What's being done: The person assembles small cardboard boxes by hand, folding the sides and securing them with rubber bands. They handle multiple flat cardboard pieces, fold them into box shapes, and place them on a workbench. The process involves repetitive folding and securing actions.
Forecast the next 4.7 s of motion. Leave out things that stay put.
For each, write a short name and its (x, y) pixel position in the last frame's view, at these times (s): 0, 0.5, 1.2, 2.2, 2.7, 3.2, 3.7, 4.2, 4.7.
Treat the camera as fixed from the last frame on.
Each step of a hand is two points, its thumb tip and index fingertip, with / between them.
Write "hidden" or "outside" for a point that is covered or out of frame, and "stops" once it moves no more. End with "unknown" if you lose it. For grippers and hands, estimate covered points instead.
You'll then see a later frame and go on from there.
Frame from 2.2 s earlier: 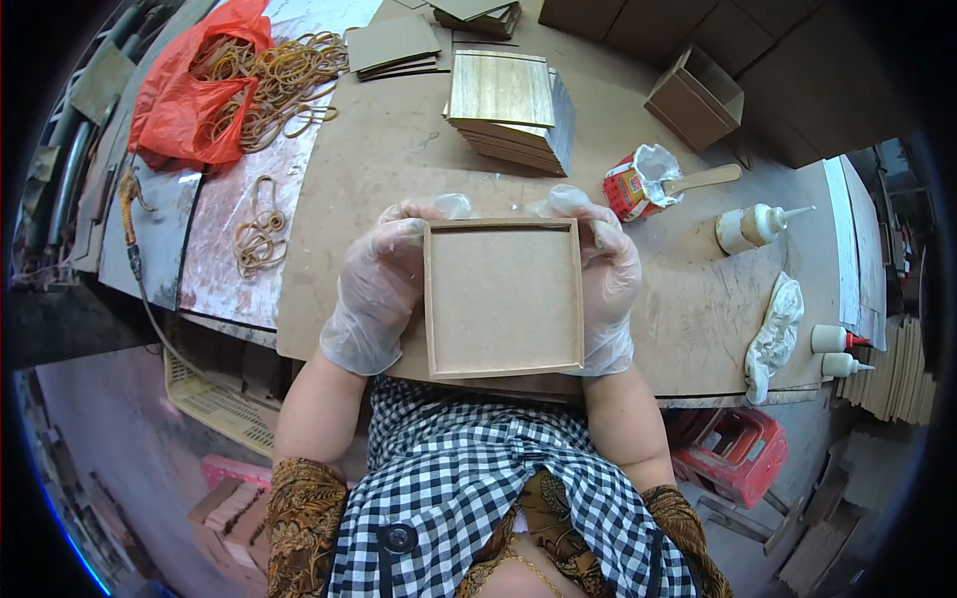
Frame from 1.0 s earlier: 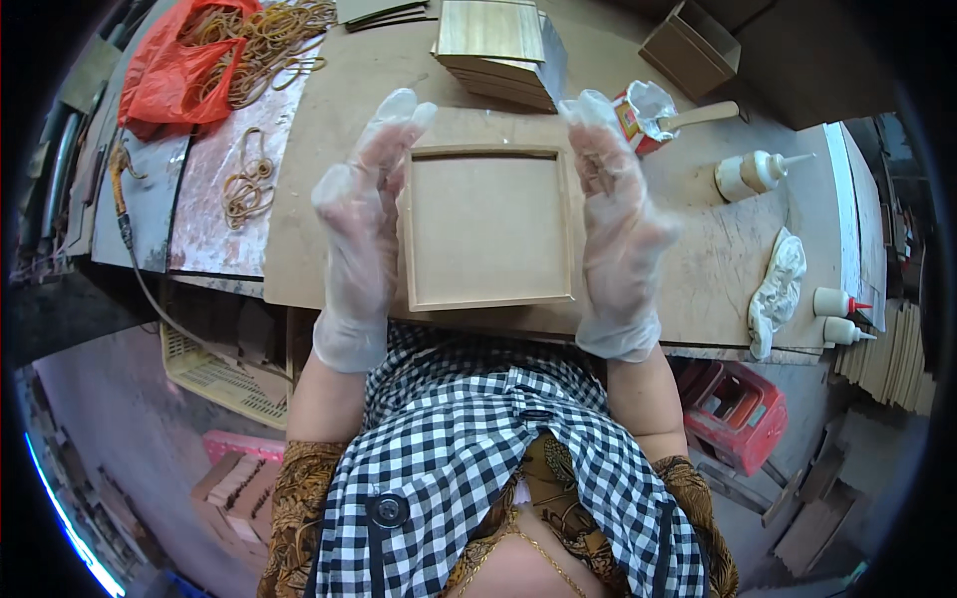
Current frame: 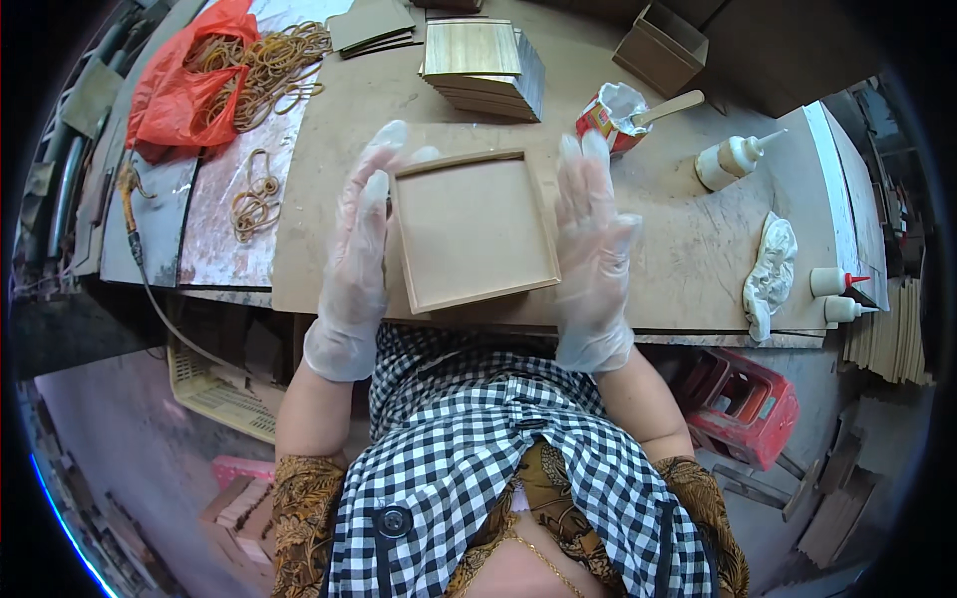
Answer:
open-top brown cardboard box: (474, 233) (486, 238) (489, 232) (474, 205) (493, 193) (488, 219) (462, 224) (486, 265) (491, 221)
left hand: (367, 186)/(403, 145) (326, 230)/(343, 179) (431, 163)/(446, 118) (366, 176)/(399, 142) (418, 273)/(394, 203) (327, 190)/(347, 132) (408, 145)/(430, 101) (467, 180)/(465, 117) (313, 155)/(344, 119)
right hand: (629, 209)/(576, 144) (604, 135)/(541, 126) (584, 178)/(546, 112) (636, 193)/(604, 165) (564, 276)/(564, 207) (599, 202)/(593, 143) (495, 210)/(504, 127) (492, 218)/(500, 139) (636, 162)/(612, 130)

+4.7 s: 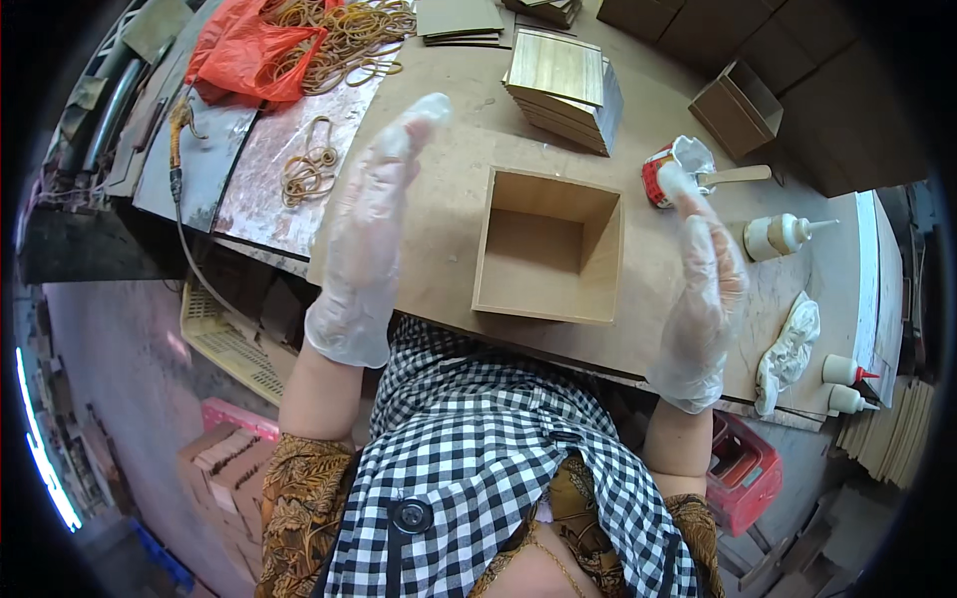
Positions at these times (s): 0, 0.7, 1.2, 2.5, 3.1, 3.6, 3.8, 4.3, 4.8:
left hand: (390, 141)/(425, 110) (481, 196)/(488, 152) (507, 203)/(511, 144) (483, 351)/(487, 170) (475, 352)/(489, 172) (488, 356)/(491, 169) (484, 353)/(489, 172) (484, 352)/(495, 178) (476, 351)/(492, 179)
right hand: (699, 225)/(683, 187) (654, 226)/(644, 195) (656, 206)/(621, 156) (611, 367)/(642, 176) (599, 371)/(616, 186) (601, 378)/(628, 178) (597, 382)/(622, 175) (595, 374)/(613, 183) (589, 361)/(617, 178)

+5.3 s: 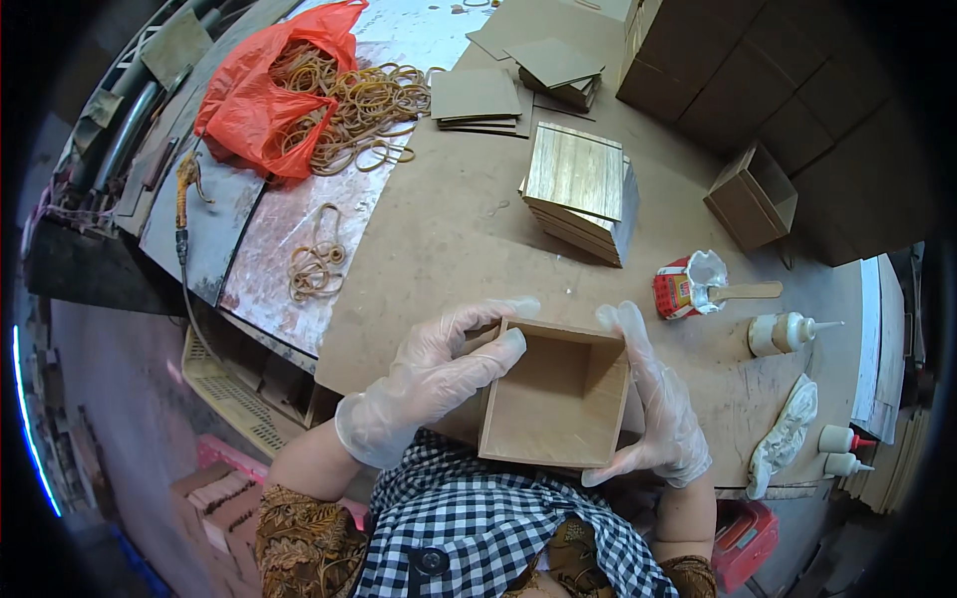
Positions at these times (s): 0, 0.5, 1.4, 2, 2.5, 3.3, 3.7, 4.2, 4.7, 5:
tan rubber band: hidden hidden hidden hidden (399, 127) (575, 339) (595, 351) (543, 449) (549, 413) (559, 360)
left hand: (511, 347)/(524, 316) (504, 344)/(521, 320) (511, 332)/(529, 311) (354, 228)/(355, 204) (395, 156)/(403, 140) (536, 360)/(550, 336) (546, 385)/(539, 384) (417, 405)/(405, 312) (470, 395)/(506, 271) (476, 349)/(505, 249)
right hand: (583, 487)/(622, 316) (580, 486)/(616, 321) (575, 481)/(622, 310) (724, 465)/(733, 322) (726, 405)/(691, 424) (531, 389)/(571, 316) (640, 301)/(665, 262) (656, 437)/(687, 378) (629, 433)/(648, 318) (631, 374)/(625, 322)

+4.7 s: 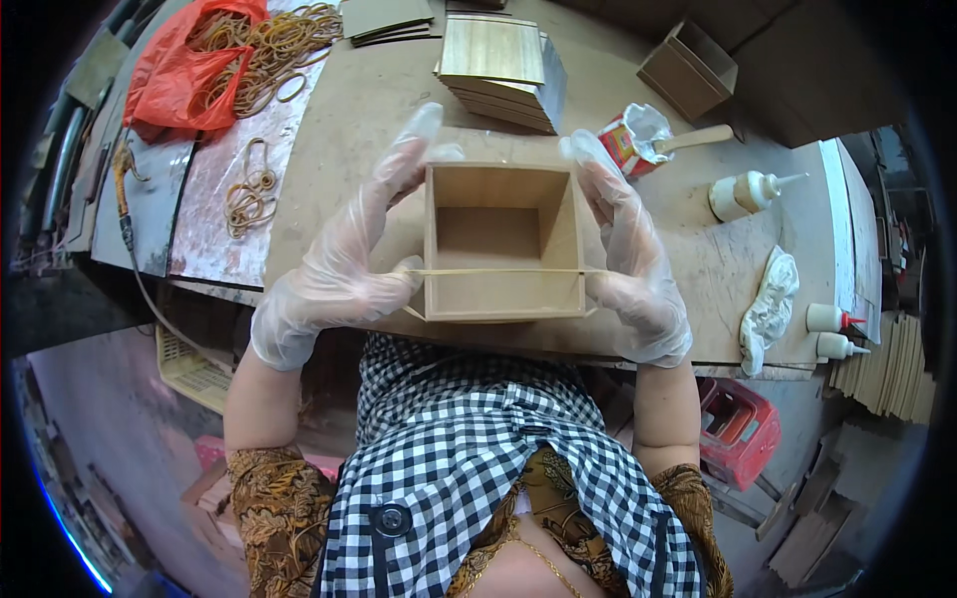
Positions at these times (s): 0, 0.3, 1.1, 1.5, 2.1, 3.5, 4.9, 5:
open-top brown cardboard box: (502, 242) (503, 256) (509, 274) (509, 277) (497, 270) (493, 270) (493, 258) (494, 258)
tan rubber band: (499, 275) (501, 221) (490, 194) (494, 200) hidden hidden (493, 333) (494, 334)
left hand: (411, 272)/(423, 133) (411, 227)/(420, 116) (430, 212)/(443, 156) (431, 230)/(430, 192) (437, 215)/(446, 181) (440, 188)/(444, 167) (426, 312)/(401, 219) (431, 313)/(405, 220)
right hand: (595, 281)/(590, 166) (584, 226)/(568, 180) (577, 200)/(570, 185) (608, 191)/(567, 169) (552, 224)/(539, 187) (572, 197)/(545, 171) (557, 313)/(577, 229) (556, 315)/(574, 235)

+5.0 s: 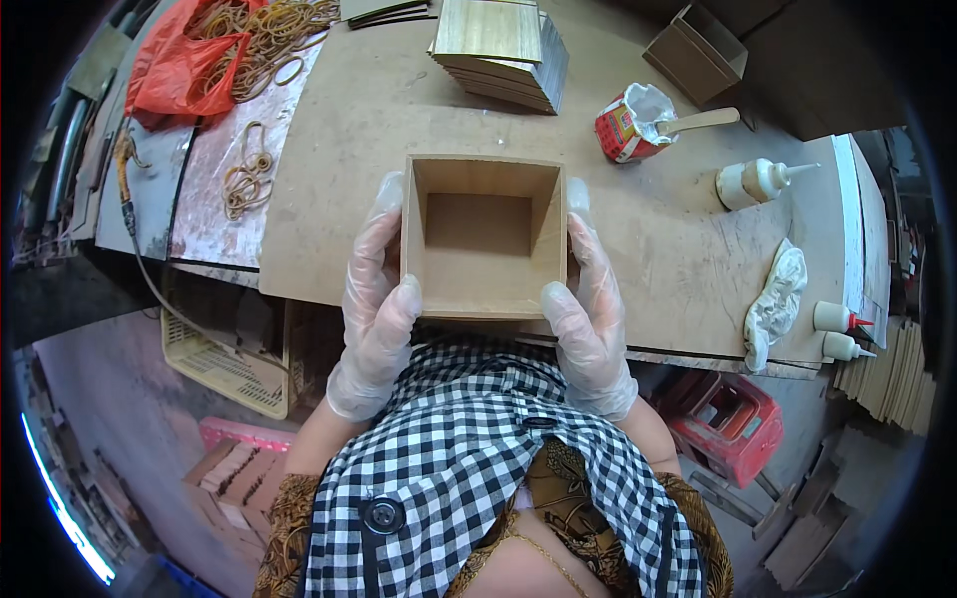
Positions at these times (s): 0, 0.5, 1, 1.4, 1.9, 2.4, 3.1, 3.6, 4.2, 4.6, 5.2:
open-top brown cardboard box: (486, 238) (488, 235) (485, 231) (484, 234) (484, 228) (489, 230) (490, 227) (504, 215) (589, 24) outside (633, 25)
tan rubber band: (483, 315) (483, 313) (482, 307) (490, 308) hidden hidden hidden hidden (522, 30) outside (615, 26)
left hand: (417, 292)/(395, 198) (393, 368)/(375, 193) (449, 319)/(409, 216) (461, 324)/(388, 186) (452, 337)/(378, 210) (461, 344)/(410, 176) (414, 362)/(374, 163) (441, 348)/(399, 163) (417, 276)/(370, 192) (416, 272)/(399, 203) (421, 281)/(423, 227)
right hand: (548, 298)/(572, 216) (568, 323)/(594, 218) (537, 318)/(562, 244) (538, 308)/(572, 230) (553, 320)/(582, 248) (631, 266)/(568, 133) (592, 297)/(626, 214) (533, 282)/(524, 230) (656, 92)/(661, 38) outside (640, 30)/(657, 30)

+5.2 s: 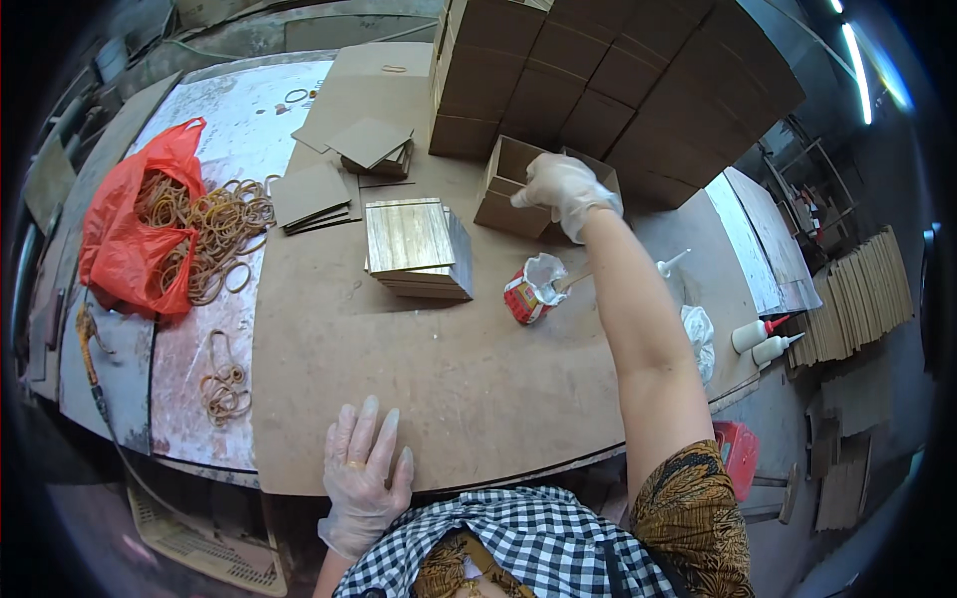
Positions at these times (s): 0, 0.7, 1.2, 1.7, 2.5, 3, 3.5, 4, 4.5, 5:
open-top brown cardboard box: (598, 179) (575, 216) (596, 210) stops
bunch of wood-grain panels: (408, 238) (408, 238) (408, 238) (408, 238) (419, 237) (421, 236) (429, 243) (482, 394) (479, 408) (473, 389)
single wood-grain panel: hidden hidden hidden hidden hidden hidden hidden (490, 386) (512, 394) (517, 401)
left hand: (400, 460)/(392, 420) (400, 454)/(394, 418) (370, 409)/(354, 345) (384, 303)/(409, 184) (374, 288)/(407, 188) (381, 288)/(407, 188) (405, 331)/(387, 197) (474, 489)/(427, 319) (484, 491)/(434, 351) (464, 453)/(426, 338)
right hand: (524, 192)/(537, 184) (560, 172)/(580, 194) (555, 214)/(555, 195) (463, 396)/(456, 385) (458, 398)/(454, 353) (419, 367)/(419, 292) (438, 384)/(475, 263) (491, 487)/(507, 293) (504, 489)/(531, 318) (561, 460)/(625, 349)

